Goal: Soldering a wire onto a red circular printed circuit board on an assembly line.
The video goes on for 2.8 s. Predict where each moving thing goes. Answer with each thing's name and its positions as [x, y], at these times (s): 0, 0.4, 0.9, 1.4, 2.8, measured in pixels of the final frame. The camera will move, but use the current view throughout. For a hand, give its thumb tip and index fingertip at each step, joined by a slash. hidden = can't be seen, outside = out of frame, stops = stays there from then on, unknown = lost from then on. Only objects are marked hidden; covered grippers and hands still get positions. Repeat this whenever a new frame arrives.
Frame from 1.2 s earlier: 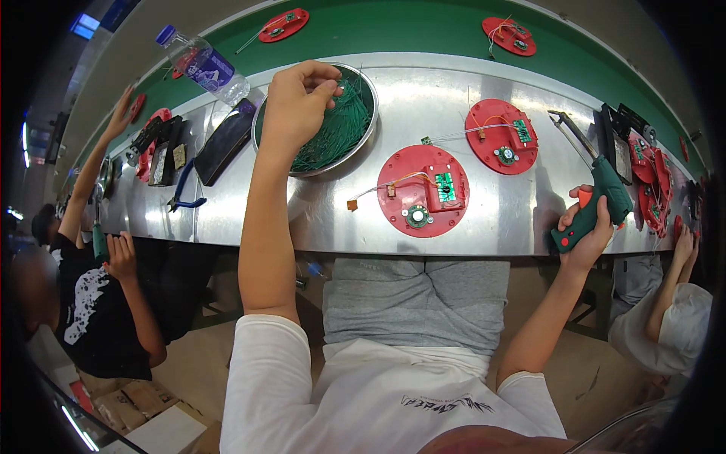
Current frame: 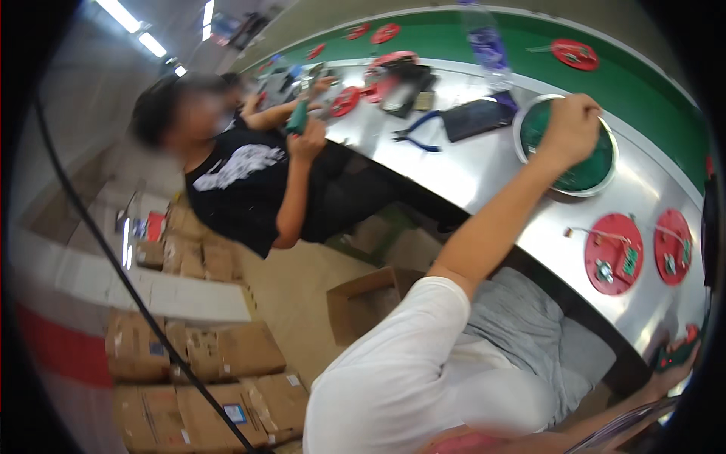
green soldering gun: [677, 352] [679, 361] [648, 351] [643, 347] [642, 360]
thin green wire: hidden [618, 215] [618, 246] [614, 251] [613, 254]
left hand: [594, 111]/[596, 112] [611, 218]/[615, 208] [606, 256]/[615, 247] stops

